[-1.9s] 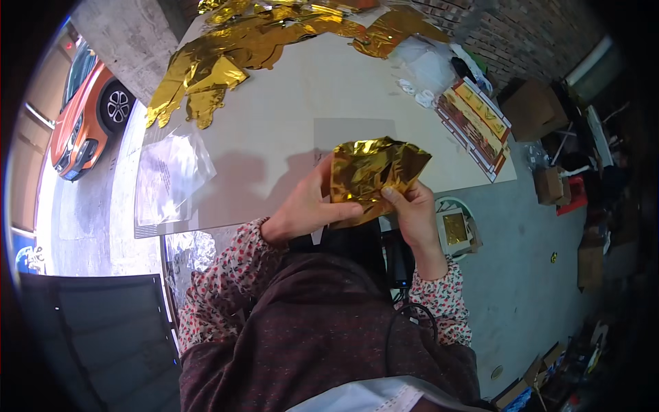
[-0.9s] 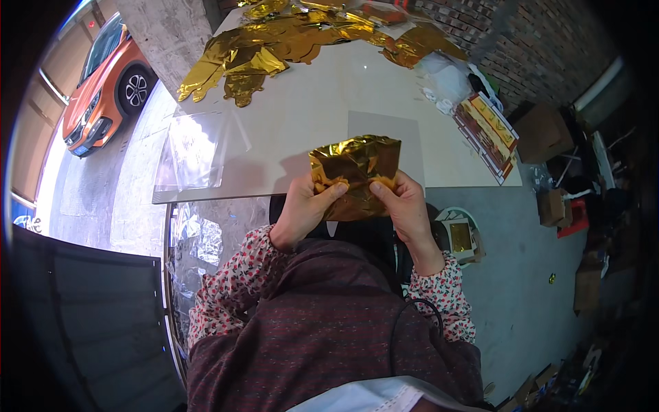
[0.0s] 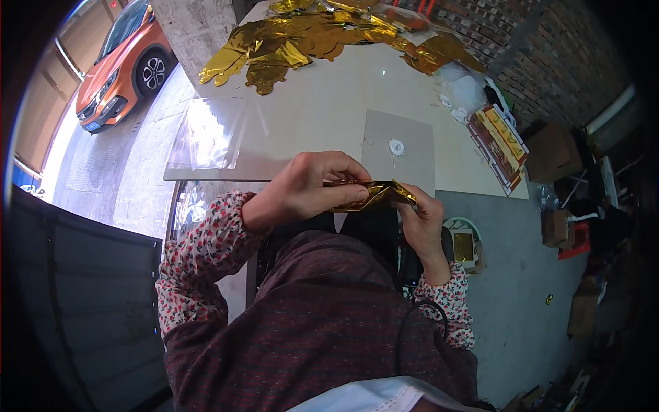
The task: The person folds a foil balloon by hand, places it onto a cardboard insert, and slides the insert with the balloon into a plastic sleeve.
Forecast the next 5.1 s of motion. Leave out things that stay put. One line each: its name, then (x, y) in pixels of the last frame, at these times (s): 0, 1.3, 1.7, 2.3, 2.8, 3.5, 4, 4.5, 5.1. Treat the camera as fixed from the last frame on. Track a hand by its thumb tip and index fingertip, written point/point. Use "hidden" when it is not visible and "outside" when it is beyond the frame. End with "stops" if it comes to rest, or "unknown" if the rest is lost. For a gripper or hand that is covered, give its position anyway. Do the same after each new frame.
folded gold foil balloon: (375, 195) (367, 223) (368, 225) (364, 231) (359, 232) (356, 243) (353, 248) (356, 244) (357, 238)
left hand: (359, 194)/(365, 182) (339, 217)/(347, 210) (343, 214)/(349, 205) (339, 211)/(354, 188) (347, 186)/(358, 187) (356, 213)/(356, 222) (353, 223)/(351, 225) (345, 218)/(349, 209) (335, 227)/(339, 218)
right hand: (397, 200)/(392, 185) (386, 212)/(378, 202) (383, 214)/(375, 205) (379, 219)/(371, 210) (377, 222)/(368, 216) (374, 228)/(369, 229) (370, 232)/(363, 229) (372, 231)/(364, 226) (373, 227)/(364, 220)

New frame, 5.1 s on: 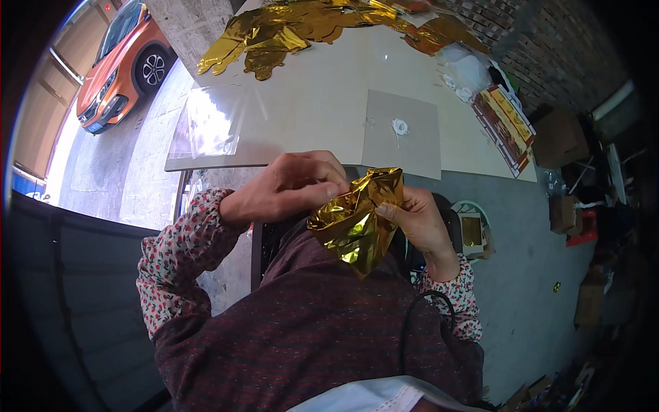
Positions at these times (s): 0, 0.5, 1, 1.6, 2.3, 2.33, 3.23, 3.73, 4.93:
folded gold foil balloon: (359, 218) (361, 217) (362, 216) (372, 203) (374, 197) (374, 197) (360, 226) (366, 225) (372, 222)
left hand: (335, 207)/(340, 197) (335, 195)/(327, 192) (340, 188)/(343, 183) (344, 206)/(345, 186) (343, 194)/(344, 182) (343, 192)/(343, 181) (354, 184)/(353, 190) (355, 189)/(364, 183) (358, 200)/(355, 189)
right hand: (376, 208)/(367, 201) (378, 203)/(367, 194) (377, 201)/(368, 194) (386, 192)/(378, 184) (391, 186)/(385, 178) (391, 186)/(385, 178) (378, 210)/(368, 206) (378, 212)/(369, 206) (388, 213)/(375, 198)

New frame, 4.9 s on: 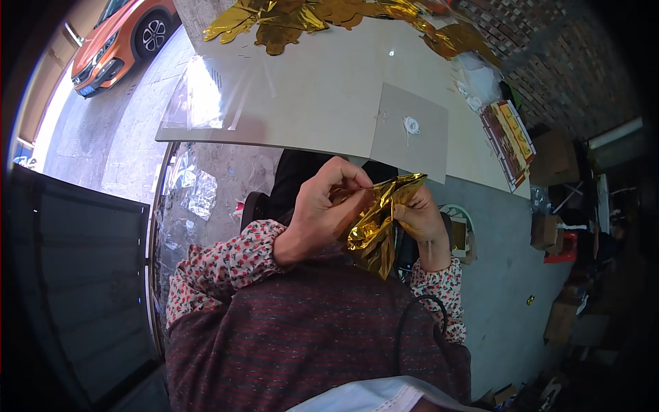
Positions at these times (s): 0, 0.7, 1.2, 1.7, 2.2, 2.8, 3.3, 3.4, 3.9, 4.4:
folded gold foil balloon: (378, 220) (380, 225) (372, 223) (376, 213) (379, 214) (374, 200) (413, 133) (414, 131) (414, 136) (413, 138)
left hand: (368, 197)/(366, 185) (366, 214)/(373, 200) (368, 207)/(369, 188) (364, 195)/(356, 181) (369, 206)/(369, 189) (356, 184)/(360, 178) (413, 97)/(410, 105) (416, 95)/(411, 104) (407, 108)/(400, 108) (400, 112)/(400, 102)
right hand: (393, 213)/(380, 196) (392, 215)/(380, 204) (383, 212)/(377, 206) (392, 200)/(383, 194) (395, 202)/(386, 192) (393, 193)/(385, 184) (426, 135)/(423, 133) (427, 130)/(425, 131) (424, 135)/(423, 139) (421, 137)/(421, 140)

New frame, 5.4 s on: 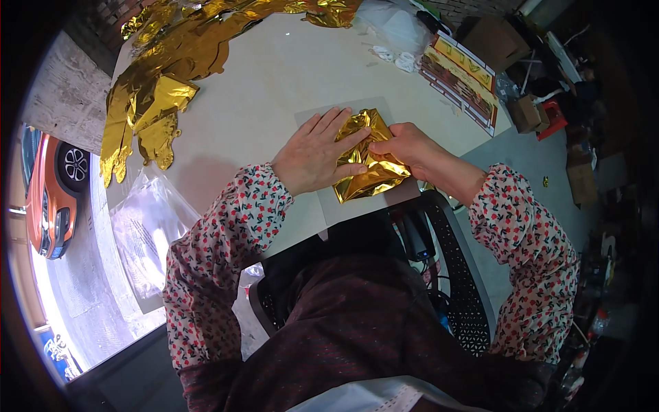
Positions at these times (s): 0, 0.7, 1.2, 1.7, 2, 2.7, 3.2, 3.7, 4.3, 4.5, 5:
folded gold foil balloon: (369, 157) (369, 155) (366, 159) (353, 158) stops
right hand: (369, 142)/(370, 142) (375, 145)/(380, 145) (390, 151)/(393, 137) (359, 170)/(368, 120) (357, 176)/(368, 123) (367, 173)/(371, 134) (364, 175)/(365, 147) stops

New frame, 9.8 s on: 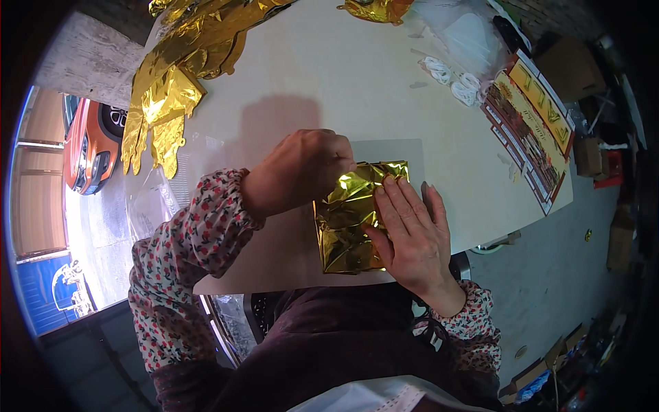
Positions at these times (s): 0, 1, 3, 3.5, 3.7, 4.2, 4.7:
left hand: (346, 167)/(343, 160) (349, 201)/(353, 186) (350, 174)/(349, 169) (362, 171)/(353, 167) (365, 169)/(356, 166) (363, 171)/(360, 167) (364, 179)/(352, 173)

